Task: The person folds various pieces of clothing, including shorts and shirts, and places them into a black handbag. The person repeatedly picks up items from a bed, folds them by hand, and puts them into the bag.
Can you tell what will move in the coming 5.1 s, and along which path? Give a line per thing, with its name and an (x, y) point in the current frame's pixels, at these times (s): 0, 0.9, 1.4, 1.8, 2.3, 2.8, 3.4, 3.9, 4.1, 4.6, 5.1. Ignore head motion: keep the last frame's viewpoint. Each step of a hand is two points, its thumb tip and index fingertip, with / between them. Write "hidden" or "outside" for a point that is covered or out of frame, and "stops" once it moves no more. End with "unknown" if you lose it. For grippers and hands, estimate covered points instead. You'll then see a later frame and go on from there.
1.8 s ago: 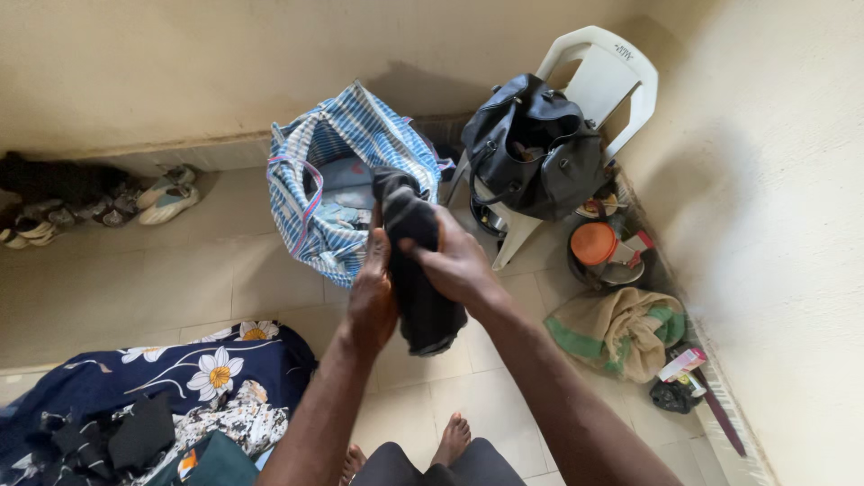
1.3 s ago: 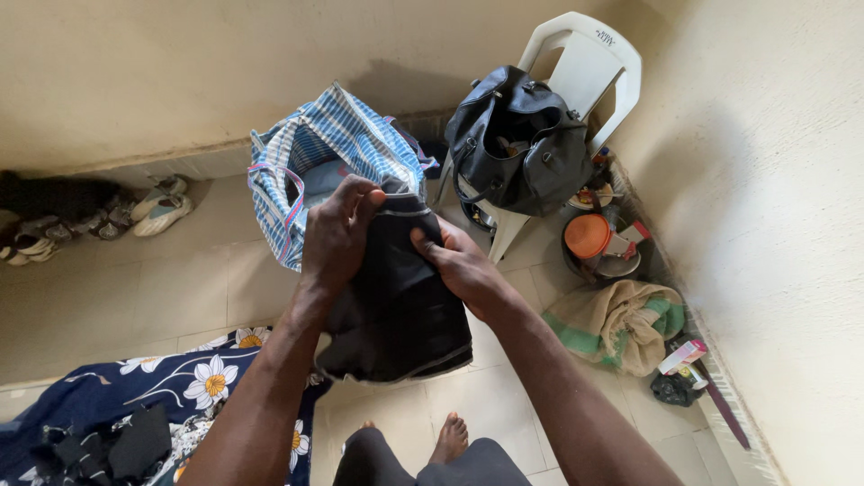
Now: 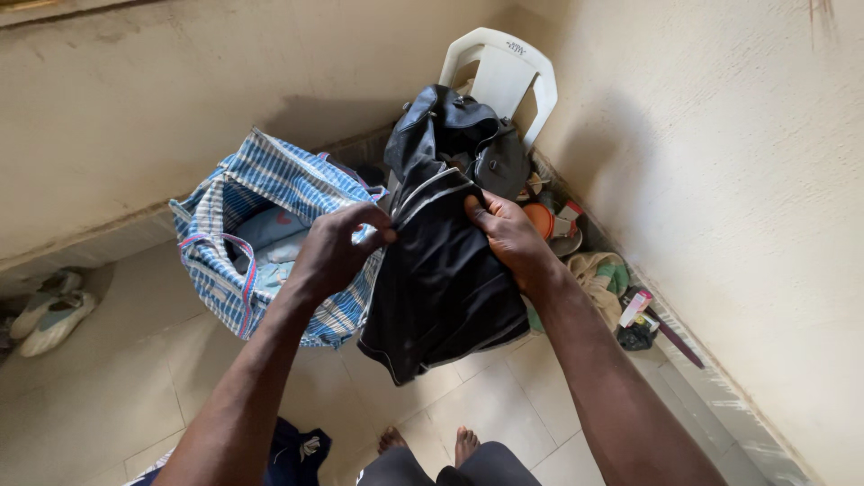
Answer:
black shorts with white trim: (439, 277) (464, 250) (530, 225) (509, 196) (516, 164) (478, 182) (479, 154) (466, 147) (471, 142) (492, 114) (507, 90)
left hand: (393, 236)/(389, 225) (411, 215)/(465, 207) (530, 228)/(530, 209) (477, 164)/(465, 162) (489, 134)/(497, 133) (477, 97)/(463, 106) (441, 143)/(443, 163) (436, 127)/(459, 131) (439, 120)/(462, 121) (473, 74)/(465, 82) (505, 99)/(484, 95)
right hand: (464, 197)/(444, 197) (488, 198)/(467, 200) (533, 159)/(523, 139) (524, 240)/(547, 161) (513, 188)/(525, 135) (508, 157)/(487, 140) (505, 105)/(485, 125) (488, 113)/(478, 128) (507, 100)/(494, 115) (511, 93)/(495, 99) (529, 74)/(499, 98)

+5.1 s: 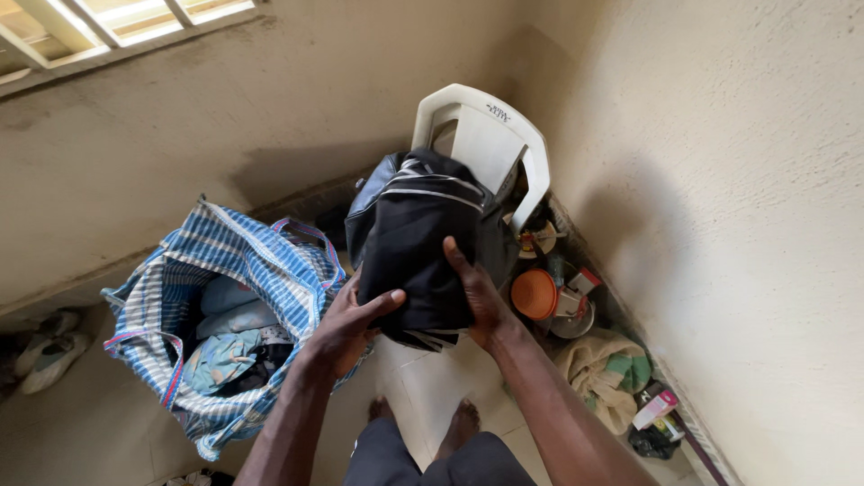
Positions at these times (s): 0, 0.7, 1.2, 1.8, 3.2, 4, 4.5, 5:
black shorts with white trim: (421, 254) (380, 229) (411, 209) (438, 200) (396, 265) hidden hidden hidden
left hand: (399, 294)/(394, 251) (355, 191)/(357, 176) (342, 139)/(352, 132) (384, 203)/(394, 205) (312, 200)/(342, 201) (302, 197)/(341, 199) (302, 191)/(342, 198) (313, 210)/(349, 214)
right hand: (449, 241)/(425, 244) (391, 228)/(395, 209) (425, 205)/(433, 200) (447, 198)/(450, 203) (390, 237)/(400, 241) (364, 256)/(369, 255) (373, 251)/(378, 250) (378, 243)/(371, 241)

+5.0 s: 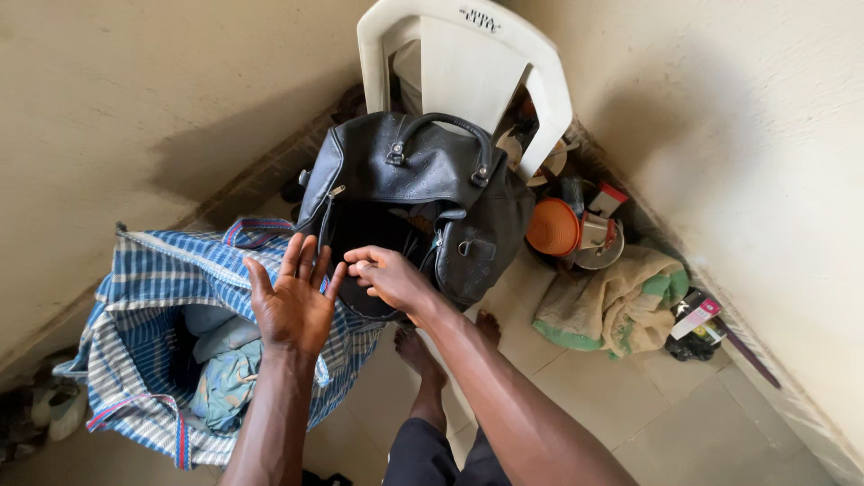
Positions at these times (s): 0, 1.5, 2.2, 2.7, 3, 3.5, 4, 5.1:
left hand: (243, 260)/(303, 233) outside outside outside outside outside outside outside
right hand: (356, 265)/(346, 257) outside outside outside outside outside outside outside

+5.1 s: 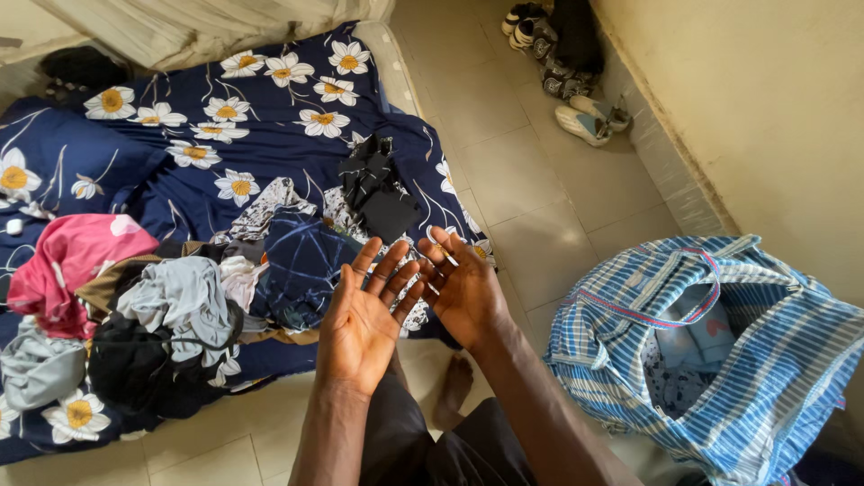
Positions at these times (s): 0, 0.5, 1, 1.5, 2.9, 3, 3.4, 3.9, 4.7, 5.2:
black garment with thin white piping: (378, 193) (378, 193) (378, 193) (378, 193) (357, 195) (352, 194) (379, 204) (303, 83) (320, 76) (329, 95)
left hand: (341, 268)/(378, 241) (351, 203)/(379, 193) (334, 153)/(351, 160) (338, 184)/(349, 190) (311, 143)/(306, 130) (316, 145)/(308, 130) (346, 178)/(332, 154) outside outside (298, 29)/outside
right hand: (457, 237)/(434, 233) (451, 202)/(437, 202) (412, 169)/(407, 176) (401, 213)/(405, 217) (391, 165)/(389, 179) (397, 170)/(406, 169) (442, 125)/(430, 128) (413, 202)/(427, 153) (493, 177)/(485, 160) (441, 138)/(433, 79)

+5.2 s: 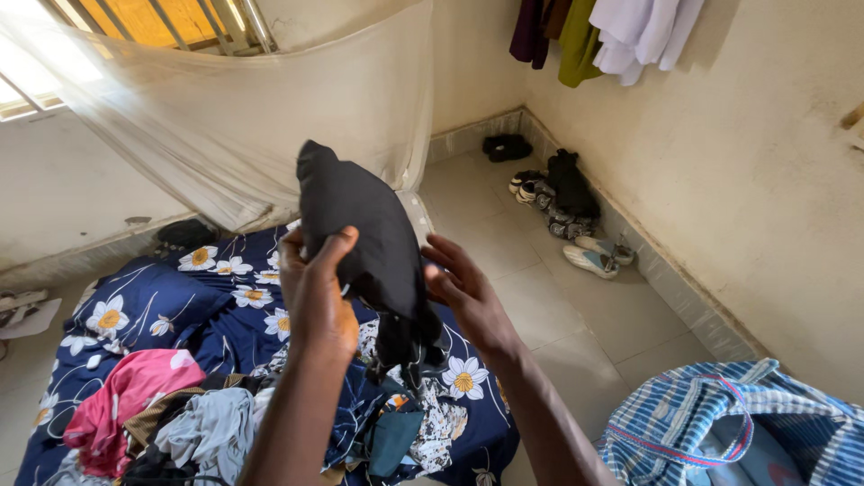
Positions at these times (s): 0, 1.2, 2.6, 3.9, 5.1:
black garment with thin white piping: (367, 257) (383, 341) (414, 398) (504, 398) (501, 422)
left hand: (348, 231)/(320, 216) (310, 282)/(367, 283) (383, 266)/(382, 279) (425, 358)/(487, 361) (496, 349)/(511, 318)
right hand: (436, 281)/(432, 245) (398, 268)/(411, 266) (440, 362)/(463, 333) (574, 381)/(538, 381) (533, 408)/(552, 374)

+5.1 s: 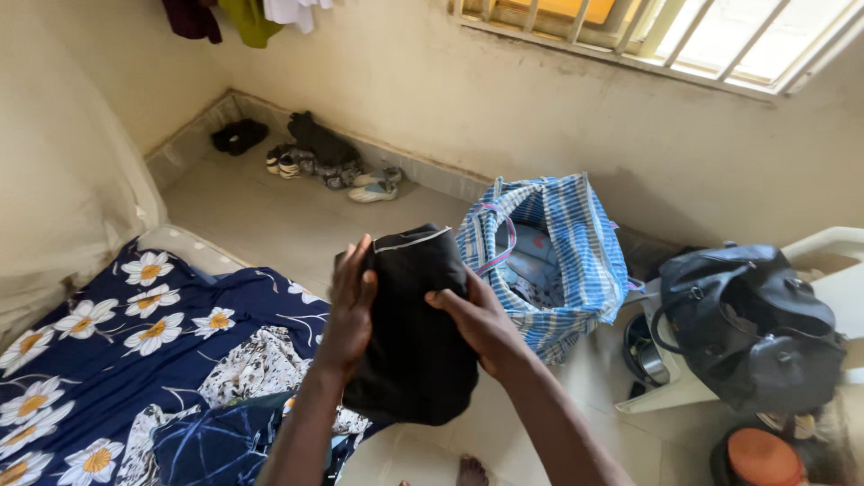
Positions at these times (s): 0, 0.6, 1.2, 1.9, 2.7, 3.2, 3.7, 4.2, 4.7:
black garment with thin white piping: (412, 328) (419, 345) (483, 365) (614, 358) (639, 354) (626, 321) (664, 338) (764, 330) outside
left hand: (376, 271)/(373, 242) (364, 291)/(348, 276) (451, 337)/(457, 317) (547, 357)/(543, 333) (606, 331)/(600, 317) (581, 300)/(591, 302) (608, 321)/(607, 316) (705, 315)/(705, 314) (763, 325)/(752, 330)
right hand: (429, 295)/(428, 265) (469, 314)/(468, 303) (547, 333)/(524, 320) (670, 379)/(651, 353) (713, 356)/(680, 352) (724, 365)/(679, 343) (708, 348)/(697, 340) (812, 342)/(788, 337) outside

